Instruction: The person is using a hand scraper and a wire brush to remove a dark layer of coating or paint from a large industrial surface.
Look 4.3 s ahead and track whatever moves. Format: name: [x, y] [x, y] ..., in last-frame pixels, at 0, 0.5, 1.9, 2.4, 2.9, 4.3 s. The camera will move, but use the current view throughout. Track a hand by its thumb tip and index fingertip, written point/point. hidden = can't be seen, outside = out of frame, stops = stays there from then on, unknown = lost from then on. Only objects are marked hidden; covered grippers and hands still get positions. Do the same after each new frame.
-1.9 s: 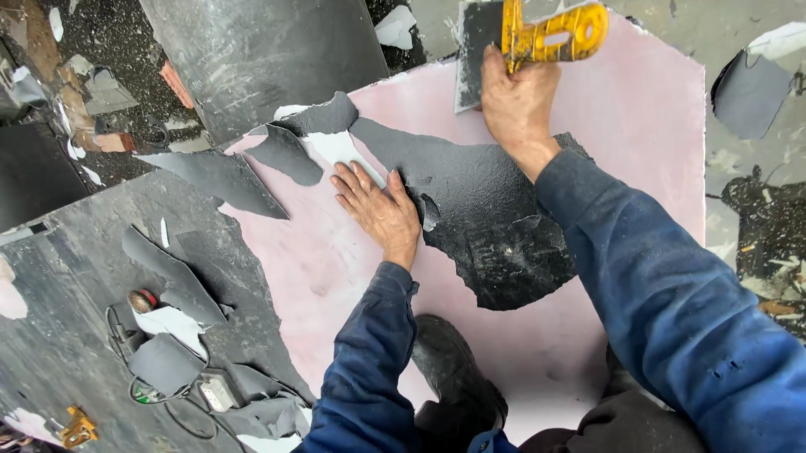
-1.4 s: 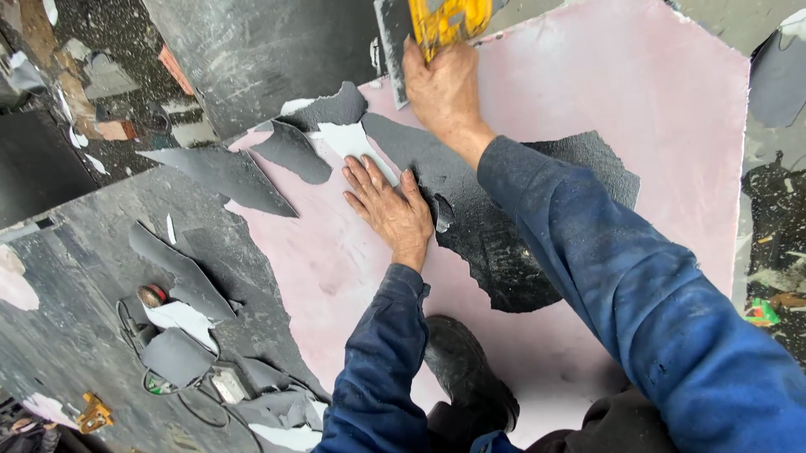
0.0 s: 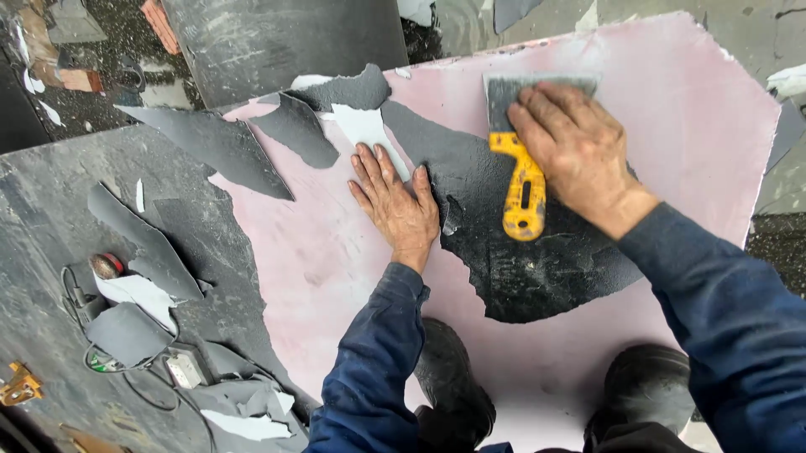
scraper with yellow handle: [524, 151] [507, 145] [482, 82] outside outside [805, 287]
curled grey coating flake: [345, 91] [345, 91] [345, 91] [345, 91] [577, 11] hidden
white coating flake: [363, 127] [363, 127] [363, 127] [360, 118] outside [577, 1]
left hand: [421, 165]/[375, 141] [421, 165]/[375, 143] [420, 170]/[375, 146] [424, 160]/[381, 132] [718, 66]/outside [360, 97]/[351, 87]
right hand: [530, 119]/[515, 98] [510, 118]/[500, 97] [488, 92]/[483, 64] outside outside [793, 287]/[802, 280]

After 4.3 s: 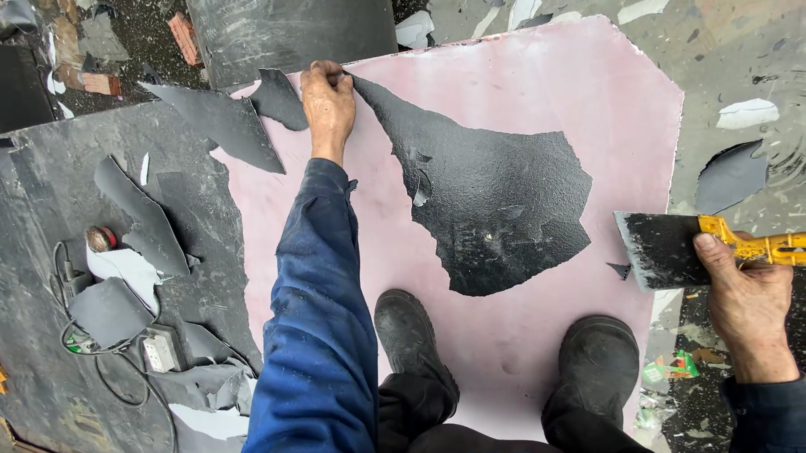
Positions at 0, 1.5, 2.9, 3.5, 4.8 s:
scraper with yellow handle: [712, 245] [726, 251] [594, 112] [535, 135] [407, 165]
left hand: [347, 80]/[340, 70] [366, 105]/[365, 109] [390, 152]/[361, 128] [380, 153]/[365, 129] [392, 187]/[386, 179]
right hand: [702, 246]/[709, 240] [713, 248]/[723, 238] [570, 123]/[579, 118] [509, 144]/[515, 139] [413, 187]/[436, 185]

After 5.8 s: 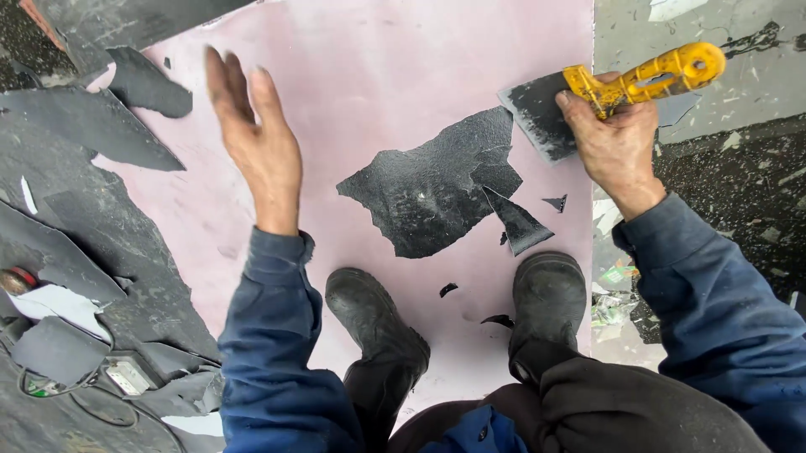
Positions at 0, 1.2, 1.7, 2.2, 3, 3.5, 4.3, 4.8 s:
scraper with yellow handle: [592, 96] [463, 166] [419, 156] [381, 172] [321, 203] [327, 239] [367, 269] [409, 256]
black coating sheet with pale underside: [428, 191] [432, 215] [440, 234] [422, 238] [413, 235] [411, 241] [436, 245] [501, 247]
left hand: [260, 77]/[206, 53] [389, 177]/[395, 148] [371, 193]/[377, 187] [377, 260]/[387, 246] [329, 230]/[301, 221] [349, 249]/[346, 246] [401, 267]/[402, 265] [437, 252]/[441, 254]
right hand: [564, 100]/[576, 98] [444, 176]/[450, 167] [408, 177]/[420, 178] [383, 196]/[393, 188] [336, 220]/[351, 208] [350, 246]/[350, 233] [389, 260]/[389, 251] [435, 248]/[432, 239]

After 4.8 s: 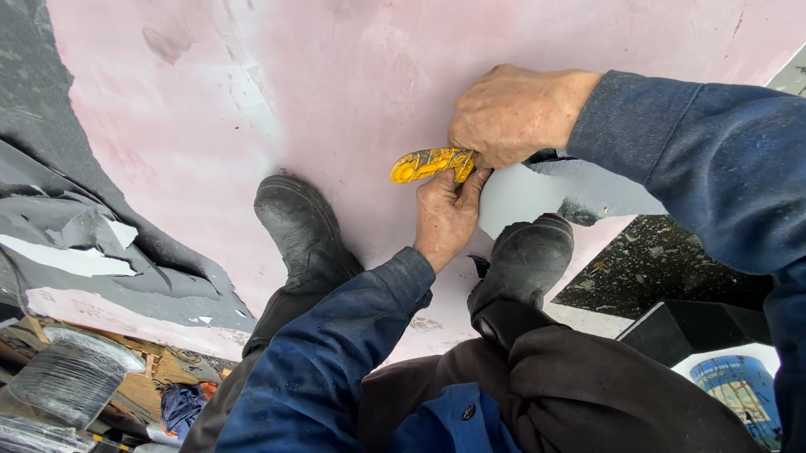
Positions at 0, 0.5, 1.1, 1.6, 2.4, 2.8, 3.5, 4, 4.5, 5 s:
scraper with yellow handle: [447, 164] [532, 148] [708, 263] [590, 201] [716, 268] [701, 279] [140, 170] outside outside outside
black coating sheet with pale underside: [554, 195] [598, 202] hidden hidden hidden hidden hidden hidden hidden hidden
left hand: [483, 174]/[482, 176] [556, 171]/[549, 174] [610, 199]/[612, 149] [587, 143]/[578, 176] outside [617, 77]/outside [32, 53]/outside outside outside outside
right hand: [487, 168]/[485, 155] [565, 163]/[575, 148] [687, 241]/[707, 228] [585, 196]/[587, 167] [704, 254]/[736, 241] [673, 265]/[721, 250] [145, 158]/[75, 115] outside outside outside

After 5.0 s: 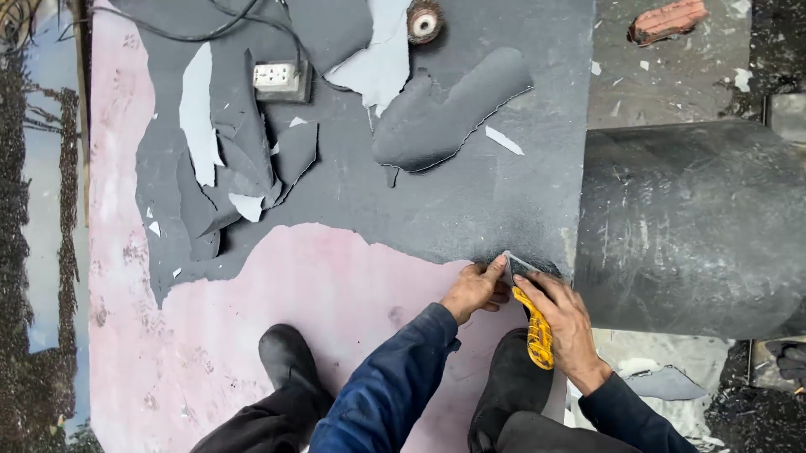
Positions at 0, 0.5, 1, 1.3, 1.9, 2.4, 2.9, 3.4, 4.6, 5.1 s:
scraper with yellow handle: [531, 306] [613, 367] [549, 374] [544, 373] [547, 370] [538, 364] [540, 358] [564, 382] [570, 371] [573, 324]
jagged grey coating strip: [544, 258] [547, 275] [535, 230] [509, 217] [428, 102] stops
left hand: [507, 259]/[506, 280] [541, 263]/[542, 271] [527, 209]/[532, 219] [512, 189]/[522, 199] [536, 243]/[515, 279] [544, 310]/[532, 316] [540, 306]/[527, 312] [570, 330]/[553, 329] [551, 376]/[559, 341] [550, 339]/[551, 300]
right hand: [537, 316]/[521, 276] [606, 353]/[612, 327] [552, 376]/[548, 340] [549, 370]/[542, 337] [548, 380]/[544, 339] [547, 363]/[538, 330] [549, 374]/[550, 332] [591, 365]/[571, 359] [578, 352]/[578, 349] [569, 311]/[570, 309]

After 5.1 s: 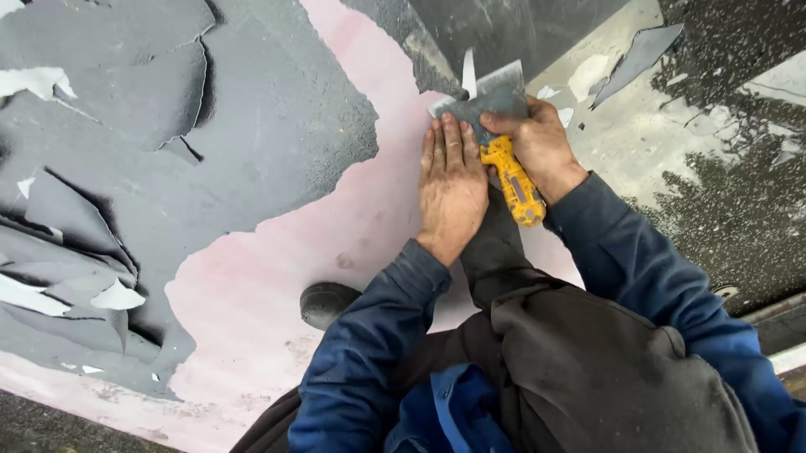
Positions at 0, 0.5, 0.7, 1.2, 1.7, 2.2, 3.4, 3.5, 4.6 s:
scraper with yellow handle: [499, 145] [482, 136] [448, 86] [411, 46] [384, 6] outside outside outside hidden
long grey coating strip with white underside: [469, 73] [468, 66] [435, 9] outside outside outside outside outside outside
left hand: [488, 180]/[462, 139] [468, 155]/[440, 112] [440, 124]/[407, 86] [404, 79]/[370, 36] [333, 26]/outside outside [151, 84]/[231, 89] [236, 10]/[300, 34] outside
right hand: [486, 135]/[485, 128] [465, 102]/[465, 85] [441, 70]/[443, 53] [407, 11]/outside outside outside outside outside unknown

